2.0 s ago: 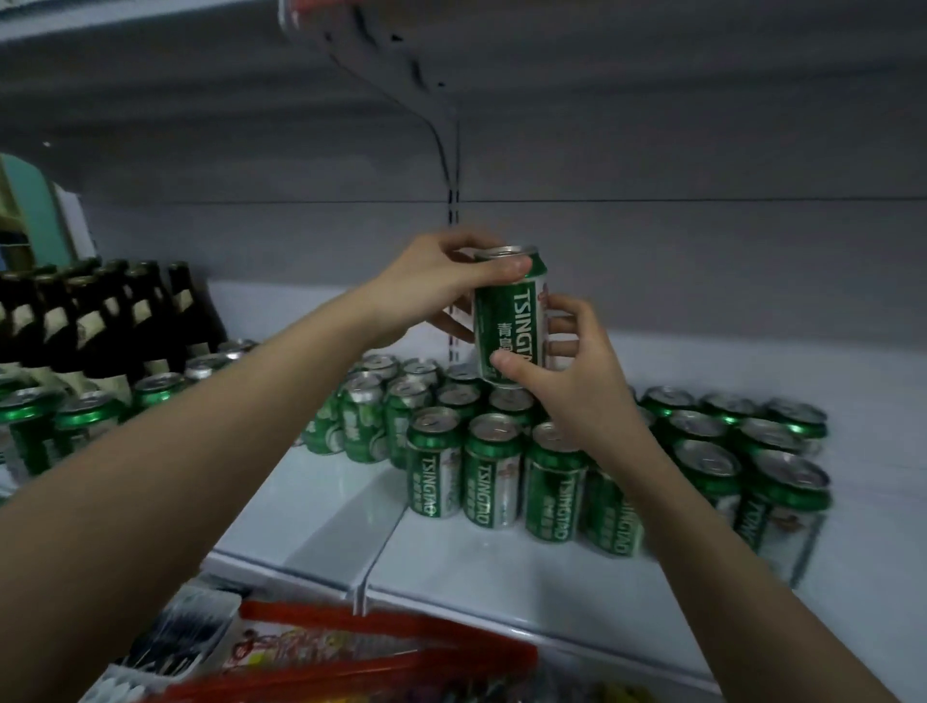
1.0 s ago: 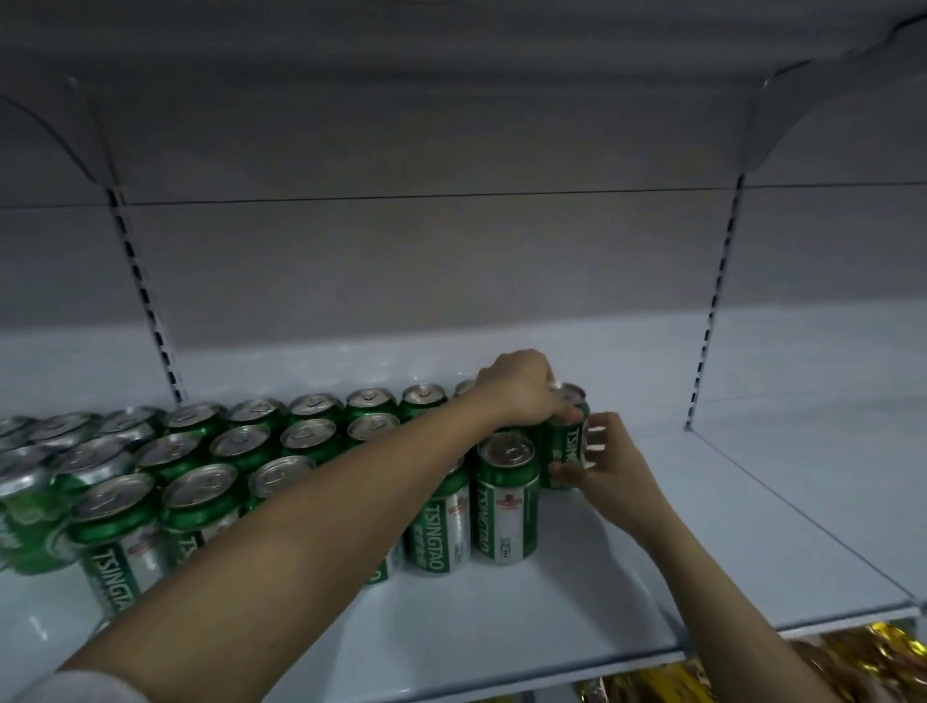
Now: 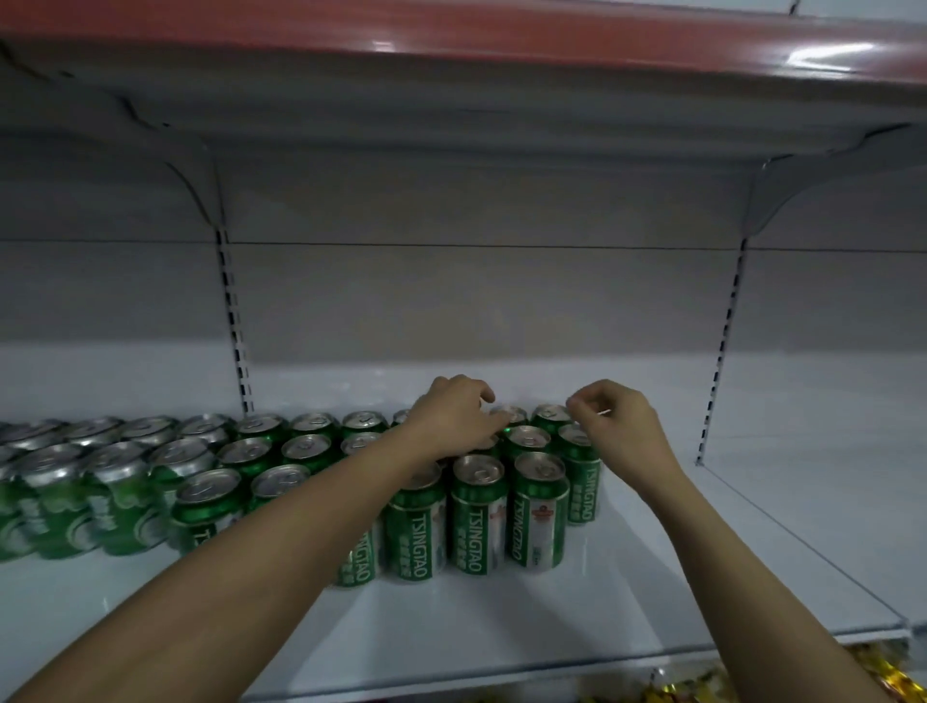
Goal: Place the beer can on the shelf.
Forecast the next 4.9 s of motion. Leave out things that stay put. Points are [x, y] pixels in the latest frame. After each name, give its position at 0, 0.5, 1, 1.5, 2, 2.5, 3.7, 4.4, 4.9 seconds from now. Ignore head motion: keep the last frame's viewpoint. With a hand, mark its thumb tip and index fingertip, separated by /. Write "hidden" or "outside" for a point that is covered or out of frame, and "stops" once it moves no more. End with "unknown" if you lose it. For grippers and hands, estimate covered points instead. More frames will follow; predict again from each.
green Tsingtao beer can: outside outside outside outside outside [47, 377] [598, 509] [601, 500] [601, 500]
left hand: [511, 409]/[490, 395] [312, 404]/[299, 397] outside outside outside [109, 340]/[84, 315] [609, 499]/[576, 437] [327, 417]/[314, 431] outside
right hand: [571, 399]/[571, 402] [337, 376]/[351, 403] outside outside outside [107, 377]/[156, 331] [586, 527]/[606, 490] [354, 398]/[349, 432] outside

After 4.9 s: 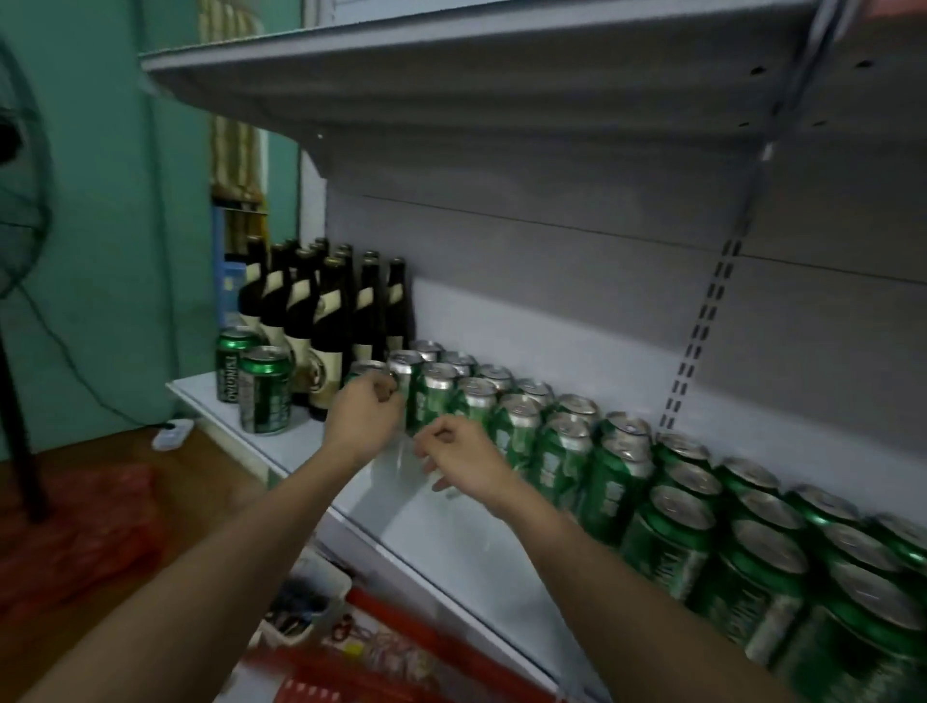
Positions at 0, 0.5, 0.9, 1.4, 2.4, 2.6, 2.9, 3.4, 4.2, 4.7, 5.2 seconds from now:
green Tsingtao beer can: [366, 373] [362, 400] [402, 384] [650, 339] outside outside outside outside hidden hidden hidden
green Tsingtao beer can: [265, 388] [265, 388] [265, 388] [265, 388] [265, 388] [265, 388] [265, 388] [265, 388] [265, 388] [259, 382] [361, 377]
left hand: [399, 395]/[397, 391] [338, 398]/[356, 385] [356, 349]/[383, 366] [618, 285]/[613, 318] outside outside outside outside [395, 379]/[398, 376] [257, 369]/[246, 356] [374, 332]/[359, 333]
right hand: [422, 438]/[416, 446] [358, 419]/[369, 403] [403, 392]/[407, 374] [674, 344]/[666, 329] outside outside outside outside [413, 406]/[407, 413] [256, 416]/[272, 386] [372, 387]/[382, 357]

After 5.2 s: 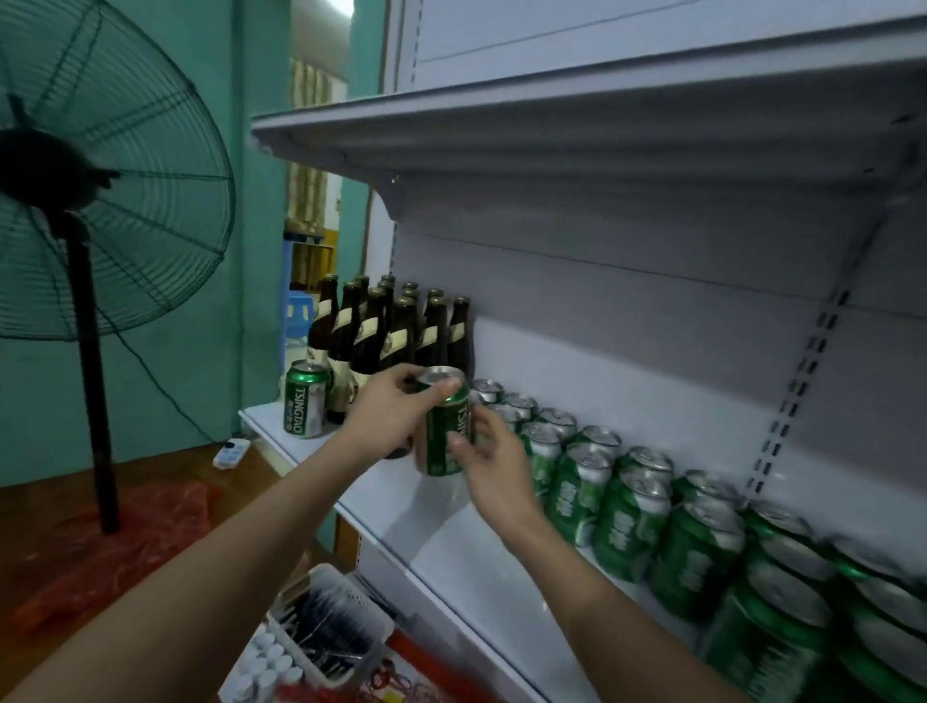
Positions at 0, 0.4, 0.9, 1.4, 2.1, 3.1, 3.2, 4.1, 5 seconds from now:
green Tsingtao beer can: [442, 422] [877, 475] hidden hidden hidden hidden hidden hidden hidden
green Tsingtao beer can: [306, 399] [306, 399] hidden hidden hidden [315, 387] [315, 388] [807, 504] hidden
left hand: [459, 376]/[440, 375] [834, 334]/[772, 386] unknown
right hand: [451, 431]/[461, 400] [793, 479]/[827, 422] outside unknown

